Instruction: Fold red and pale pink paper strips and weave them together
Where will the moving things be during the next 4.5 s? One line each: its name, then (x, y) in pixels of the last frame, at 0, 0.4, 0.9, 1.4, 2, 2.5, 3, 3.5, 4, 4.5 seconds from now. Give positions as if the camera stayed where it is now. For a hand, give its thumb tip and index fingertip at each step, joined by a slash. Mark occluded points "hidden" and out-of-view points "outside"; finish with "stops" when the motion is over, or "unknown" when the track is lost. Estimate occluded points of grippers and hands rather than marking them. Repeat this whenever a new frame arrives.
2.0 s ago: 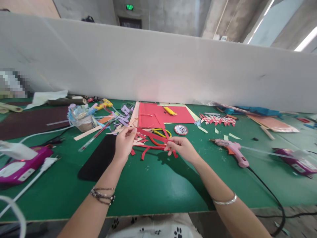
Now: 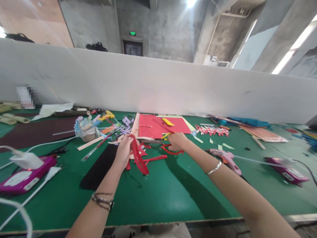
red paper strip: (138, 157) (154, 154) (158, 147) (155, 144) (154, 144) (154, 144) (153, 144) (156, 144) (155, 144) (154, 159)
scissors with yellow and orange handles: (165, 141) (167, 140) (170, 145) (163, 151) (161, 153) (162, 153) (162, 151) (176, 144) (179, 147) (179, 147)
red paper strip: (167, 130) (177, 130) (182, 137) (190, 148) stops
left hand: (125, 138)/(125, 138) (139, 136)/(141, 138) (146, 130)/(145, 132) (140, 128)/(141, 134) (138, 129)/(138, 136) (139, 130)/(138, 136) (139, 129)/(138, 136) (140, 129)/(140, 134) (135, 135)/(134, 136) (135, 155)/(136, 147)
right hand: (161, 146)/(161, 142) (157, 144)/(162, 147) (155, 149)/(158, 151) (151, 159)/(151, 158) (148, 160)/(155, 160) (149, 160)/(155, 159) (149, 158)/(155, 161) (165, 145)/(170, 146) (151, 152)/(147, 145) (155, 156)/(155, 161)

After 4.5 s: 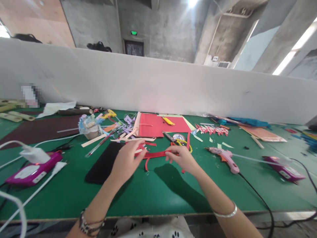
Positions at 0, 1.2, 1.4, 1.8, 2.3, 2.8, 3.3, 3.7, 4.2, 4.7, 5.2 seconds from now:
red paper strip: (155, 155) (163, 165) (163, 165) (155, 172) (155, 173) (155, 172) (159, 167) (154, 178) (159, 171) (156, 172) (157, 169)
left hand: (137, 150)/(138, 143) (150, 164)/(146, 174) (149, 165)/(145, 175) (146, 164)/(144, 169) (151, 165)/(151, 170) (149, 162)/(152, 174) (149, 167)/(149, 176) (148, 168)/(149, 178) (147, 177)/(147, 177) (142, 170)/(139, 182) (146, 177)/(144, 178)
right hand: (156, 153)/(156, 157) (157, 158)/(159, 166) (159, 157)/(161, 166) (157, 159)/(160, 167) (156, 157)/(159, 165) stops

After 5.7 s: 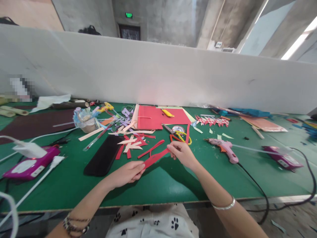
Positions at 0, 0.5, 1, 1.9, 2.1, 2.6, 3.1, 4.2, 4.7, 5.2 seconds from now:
red paper strip: (155, 158) (154, 155) (147, 167) (149, 165) stops
red paper strip: (187, 138) (187, 138) (187, 138) (186, 144) (185, 143) (175, 136) (171, 139) (162, 147) (168, 138) (166, 136)
left hand: (139, 163)/(131, 174) (133, 161)/(127, 172) (125, 170)/(115, 181) (120, 166)/(120, 162) (133, 180)/(139, 174) (151, 150)/(148, 133) (163, 139)/(162, 145) (160, 147)/(159, 148) (158, 140)/(155, 148) (152, 139)/(149, 144)
right hand: (159, 146)/(162, 154) (159, 148)/(162, 155) (153, 160)/(159, 165) (177, 142)/(174, 145) (177, 141)/(174, 145) (167, 131)/(166, 130) (161, 134)/(163, 134) (157, 138)/(155, 139) (165, 132)/(167, 130) (164, 133)/(166, 137)

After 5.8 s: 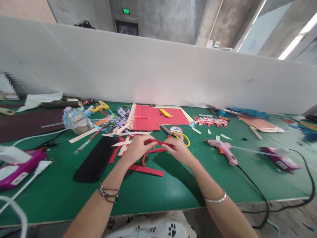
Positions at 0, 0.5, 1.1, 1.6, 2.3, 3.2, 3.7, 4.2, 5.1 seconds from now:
red paper strip: (159, 142) (159, 142) (160, 141) (156, 138) (156, 135) (158, 134) (157, 134) (151, 146) (150, 165)
left hand: (148, 143)/(147, 146) (148, 142)/(147, 142) (145, 138)/(145, 141) (139, 134)/(139, 138) (134, 132)/(135, 136) (134, 133)/(133, 137) (131, 132)/(130, 138) (128, 136)/(128, 132) (133, 163)/(128, 175)
right hand: (152, 145)/(152, 149) (152, 144)/(151, 148) (152, 146)/(151, 146) (155, 145)/(155, 149) (163, 138)/(163, 140) (166, 132)/(167, 140) (166, 134)/(169, 143) (157, 142)/(161, 151) (152, 153)/(149, 146)

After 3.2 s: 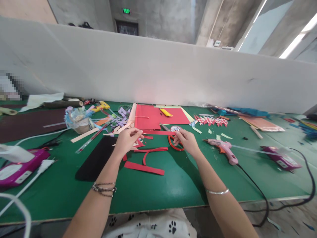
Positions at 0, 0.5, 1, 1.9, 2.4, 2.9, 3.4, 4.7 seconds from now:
red paper strip: (158, 133) (158, 133) (152, 145) (151, 163) (151, 159) stops
curled red paper strip: (151, 151) (151, 151) (151, 151) (153, 152) (156, 144) (160, 143) (158, 148) (152, 145)
left hand: (135, 132)/(134, 137) (132, 132)/(131, 137) (129, 135)/(129, 131) (134, 162)/(129, 174) (142, 161)/(141, 165) (152, 145)/(153, 133) (146, 152)/(146, 147) (133, 144)/(132, 142)
right hand: (166, 131)/(167, 139) (167, 133)/(170, 142) (158, 141)/(162, 150) (153, 152)/(150, 145) (156, 144)/(158, 142) (155, 145)/(155, 143) (155, 143)/(154, 143) (157, 139)/(148, 143)

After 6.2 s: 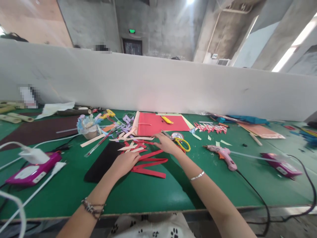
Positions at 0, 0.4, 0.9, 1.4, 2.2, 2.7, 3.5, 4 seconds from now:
pale pink paper strip: (145, 138) (144, 134) (153, 133) (161, 134) (157, 137) (162, 139) stops
left hand: (132, 156)/(131, 160) (131, 153)/(130, 158) (137, 146)/(137, 147) (150, 138)/(150, 130) (148, 138)/(152, 138) (154, 142)/(156, 146) (153, 143)/(154, 152) (153, 145)/(156, 152)
right hand: (146, 143)/(143, 137) (141, 135)/(141, 136) (153, 130)/(153, 132) (160, 134)/(160, 136) (152, 141)/(152, 143) (156, 138)/(160, 129) (159, 135)/(161, 131) (158, 137)/(158, 140)

